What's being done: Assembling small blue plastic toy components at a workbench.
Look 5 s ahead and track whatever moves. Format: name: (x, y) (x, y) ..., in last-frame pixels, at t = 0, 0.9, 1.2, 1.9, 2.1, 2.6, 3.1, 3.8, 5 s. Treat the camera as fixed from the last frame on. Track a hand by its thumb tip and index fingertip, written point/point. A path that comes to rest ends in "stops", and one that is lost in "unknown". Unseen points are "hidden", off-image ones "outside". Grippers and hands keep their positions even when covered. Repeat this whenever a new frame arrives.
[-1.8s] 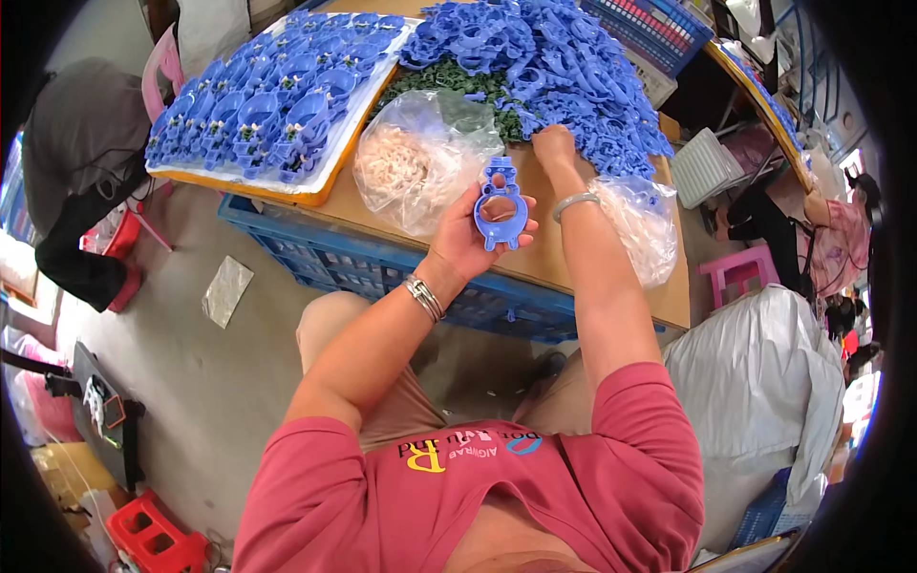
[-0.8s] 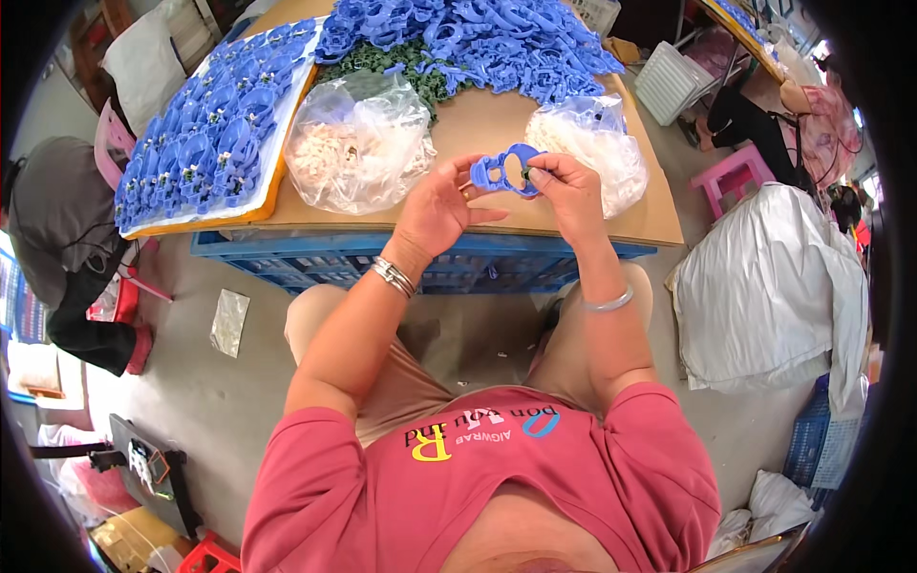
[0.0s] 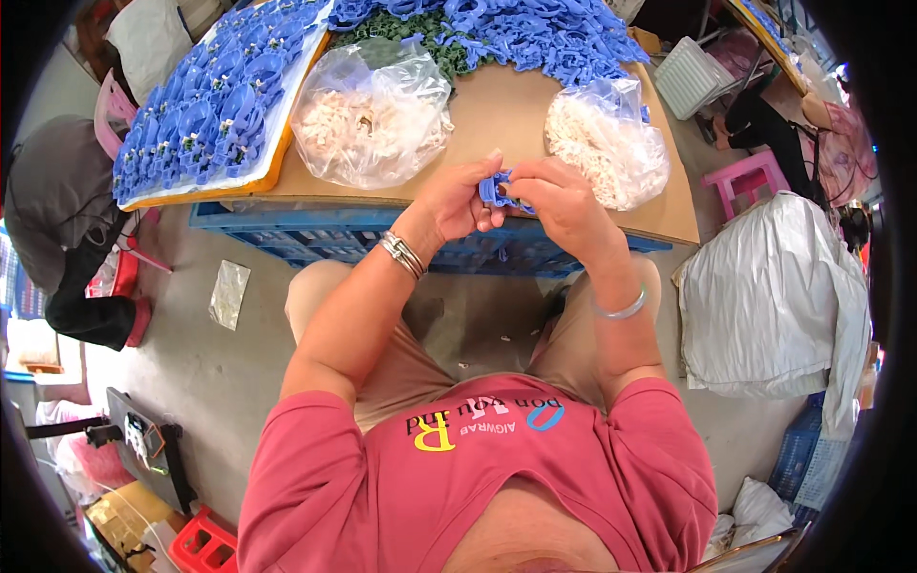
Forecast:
blue bear-shaped toy shell: (503, 192) (512, 163) (515, 162) (508, 152) (500, 148) (509, 135) (517, 125) (503, 142) (533, 162)
small dark green plastic button: (503, 188) (504, 178) hidden hidden hidden hidden hidden (499, 158) (520, 190)
left hand: (490, 151)/(513, 177) (491, 151)/(518, 158) (495, 152)/(522, 155) (487, 150)/(509, 154) (490, 149)/(504, 150) (497, 143)/(513, 141) (488, 143)/(506, 137) (477, 138)/(503, 137) (504, 160)/(527, 161)
right hand: (533, 196)/(519, 190) (515, 188)/(526, 183) (516, 183)/(526, 175) (506, 191)/(510, 179) (499, 177)/(499, 162) (387, 121)/(389, 121) (380, 121)/(376, 121) (509, 103)/(505, 96) (534, 193)/(526, 152)

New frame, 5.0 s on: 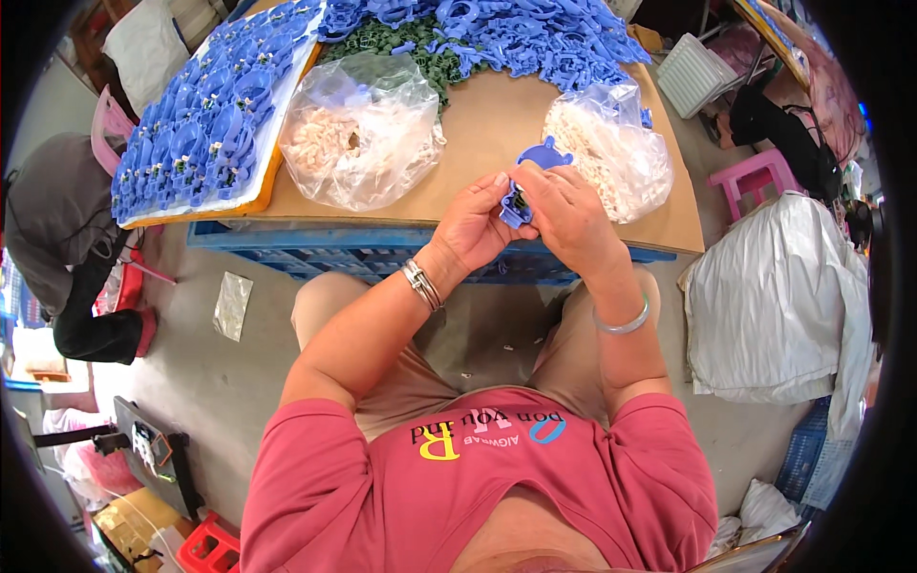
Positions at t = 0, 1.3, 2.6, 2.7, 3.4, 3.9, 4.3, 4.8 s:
blue bear-shaped toy shell: (529, 176) (529, 166) (533, 174) (533, 174) (516, 165) (512, 160) (510, 157) (505, 154)
small dark green plastic button: (516, 205) hidden hidden hidden (503, 186) (501, 183) (500, 182) (495, 178)
small cream plastic piece: hidden (523, 195) (516, 186) (516, 186) (496, 172) (494, 171) (492, 168) (488, 165)
left hand: (499, 174)/(523, 174) (503, 186)/(517, 162) (501, 173)/(528, 173) (501, 173)/(528, 173) (482, 160)/(510, 162) (478, 159)/(506, 158) (473, 156)/(507, 155) (472, 153)/(502, 154)
right hand: (529, 209)/(519, 168) (533, 196)/(537, 197) (534, 195)/(534, 192) (533, 196)/(535, 193) (691, 150)/(690, 138) (618, 163)/(611, 161) (618, 166)/(615, 167) (617, 157)/(616, 158)

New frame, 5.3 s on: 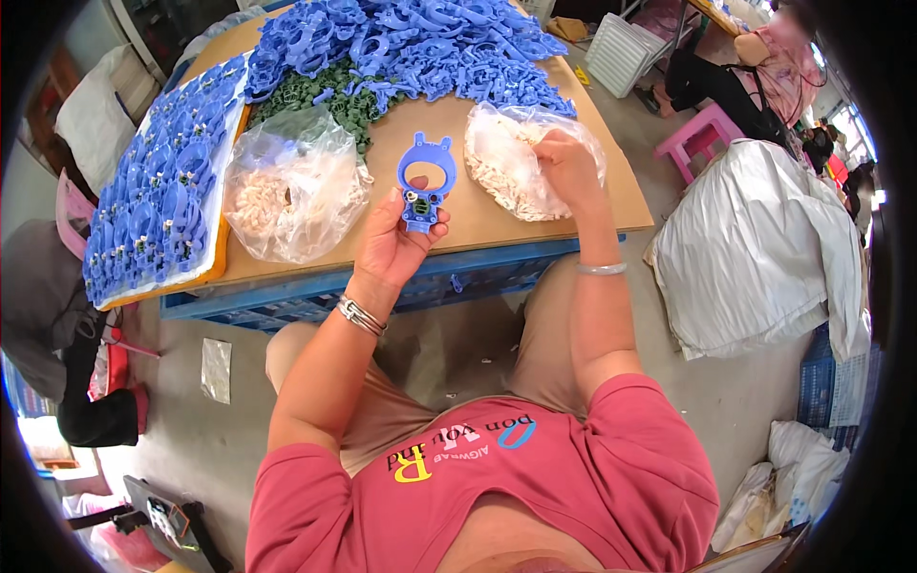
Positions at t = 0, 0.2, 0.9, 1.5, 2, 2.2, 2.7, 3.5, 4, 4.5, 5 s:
blue bear-shaped toy shell: (426, 182) (425, 184) (434, 182) (439, 183) (436, 180) (438, 179) (446, 181) (444, 188) (454, 187) (452, 180) (442, 177)
small dark green plastic button: (421, 206) (420, 208) (431, 207) (436, 207) (441, 204) (441, 205) (439, 206) (437, 210) hidden hidden hidden
small cream plastic piece: (410, 196) (409, 198) (421, 197) (428, 199) (431, 199) (436, 201) (443, 207) (429, 197) (434, 202) (430, 192) hidden
small cream plastic piece: hidden hidden (497, 175) (447, 195) (448, 192) (452, 190) (453, 195) (453, 203) (453, 201) (450, 204) (470, 173)
left hand: (393, 189)/(422, 180) (394, 190)/(422, 182) (404, 191)/(430, 182) (411, 192)/(436, 184) (415, 195)/(432, 180) (419, 199)/(431, 181) (427, 207)/(436, 182) (414, 190)/(442, 190) (443, 209)/(443, 183) (438, 206)/(433, 180) (428, 201)/(431, 183)
right hand: (546, 155)/(540, 149) (545, 167)/(539, 163) (509, 164)/(501, 160) (469, 200)/(461, 192) (465, 204)/(459, 196) (463, 200)/(463, 194) (459, 199)/(465, 199) (469, 177)/(469, 152) (455, 207)/(463, 154) (472, 182)/(464, 167) (479, 177)/(474, 166)

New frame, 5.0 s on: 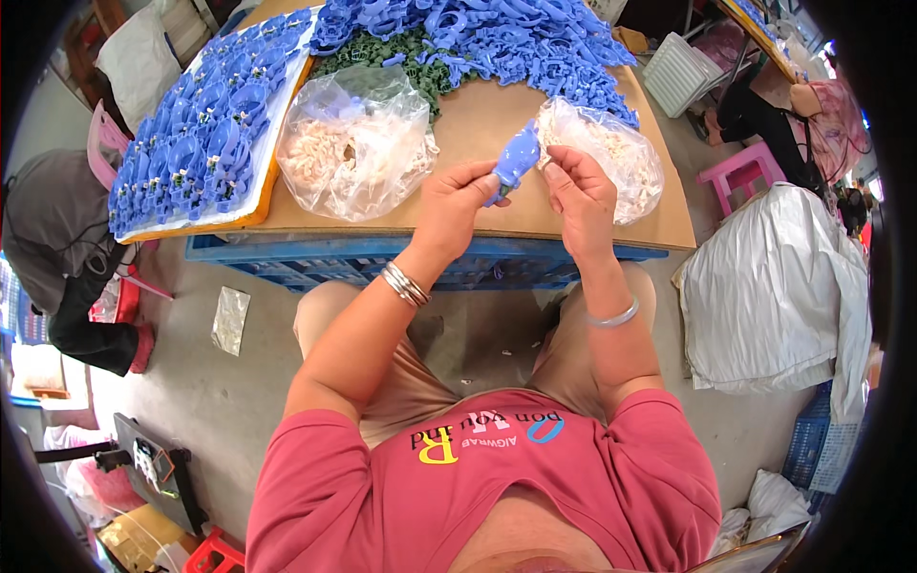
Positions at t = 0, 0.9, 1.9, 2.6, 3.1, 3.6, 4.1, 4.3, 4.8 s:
blue bear-shaped toy shell: (514, 160) (508, 163) (510, 167) (508, 160) (515, 167) (516, 168) (525, 183) stops
small dark green plastic button: hidden (497, 186) (493, 189) (494, 184) (497, 190) (498, 190) (503, 204) stops
small cream plastic piece: (543, 162) hidden (511, 189) (511, 182) (513, 192) (515, 191) (519, 211) stops
left hand: (498, 181)/(502, 164) (478, 167)/(502, 163) (477, 169)/(498, 168) (475, 166)/(492, 166) (479, 171)/(501, 171) (479, 173)/(502, 172) (486, 178)/(507, 186) stops
right hand: (552, 168)/(547, 157) (540, 173)/(535, 165) (526, 187)/(517, 161) (522, 189)/(517, 171) (528, 186)/(518, 176) (522, 188)/(510, 177) (523, 191)/(516, 195) (518, 187)/(513, 187) (525, 185)/(522, 177)

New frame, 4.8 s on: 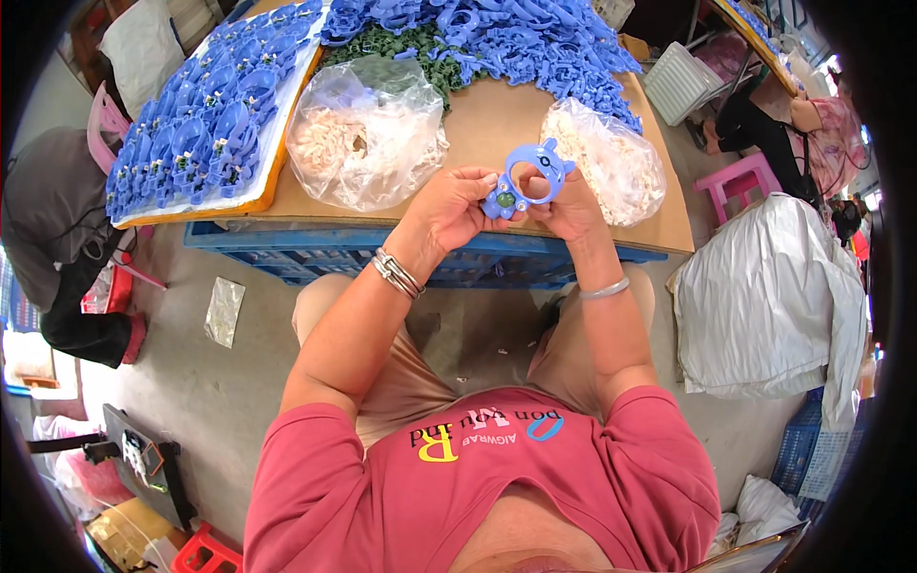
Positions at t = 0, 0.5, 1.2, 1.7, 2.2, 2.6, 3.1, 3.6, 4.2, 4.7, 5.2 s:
blue bear-shaped toy shell: (527, 180) (530, 189) (526, 183) (506, 164) (509, 161) (484, 141) (459, 135) (458, 127) (456, 127) (478, 146) (489, 157)
small dark green plastic button: (506, 199) (509, 207) (505, 201) (492, 184) (501, 182) (482, 160) (458, 155) (459, 145) (457, 143) (475, 161) (487, 174)
small blue plastic toy limb: hidden hidden hidden hidden hidden hidden hidden (478, 65) (508, 122) (522, 139) (507, 152)
small blue plastic toy limb: hidden hidden hidden hidden hidden hidden hidden hidden (514, 145) (515, 168) hidden
left hand: (495, 172)/(511, 180) (499, 181)/(506, 188) (491, 178)/(506, 185) (476, 166)/(489, 168) (485, 165)/(492, 166) (460, 148)/(462, 146) (439, 147)/(445, 143) (434, 140)/(442, 135) (439, 141)/(443, 136) (455, 157)/(457, 152) (470, 160)/(475, 158)
right hand: (534, 183)/(531, 175) (519, 195)/(518, 183) (517, 189)/(516, 175) (539, 161)/(536, 131) (541, 157)/(532, 137) (540, 126)/(531, 110) (505, 75)/(500, 64) (478, 73)/(476, 58) (507, 122)/(505, 113) (533, 149)/(527, 136) (511, 160)/(507, 146)

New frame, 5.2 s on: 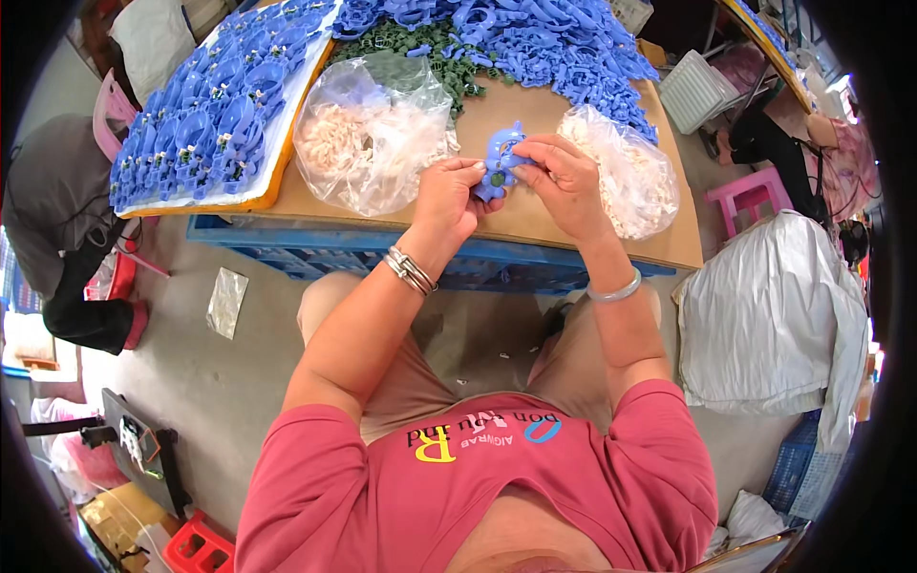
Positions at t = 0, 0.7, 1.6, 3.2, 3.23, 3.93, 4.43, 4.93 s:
blue bear-shaped toy shell: (500, 162) (503, 166) (503, 171) (480, 140) (480, 138) (498, 144) (497, 143) (505, 147)
small dark green plastic button: (497, 179) (494, 184) (491, 189) (475, 155) (476, 154) (487, 166) (486, 165) (494, 170)
small blue plastic toy limb: (519, 159) (509, 179) (503, 181) (507, 150) (507, 148) hidden hidden hidden
left hand: (481, 164)/(486, 162) (486, 163)/(491, 166) (486, 168)/(491, 173) (451, 147)/(459, 144) (452, 147)/(460, 144) (470, 148)/(478, 147) (473, 147)/(480, 147) (480, 152)/(487, 150)
right hand: (523, 167)/(520, 153) (528, 179)/(523, 173) (523, 188)/(512, 179) (539, 176)/(535, 164) (540, 177)/(535, 165) (532, 170)/(525, 165) (531, 170)/(526, 160) (528, 162)/(533, 146)

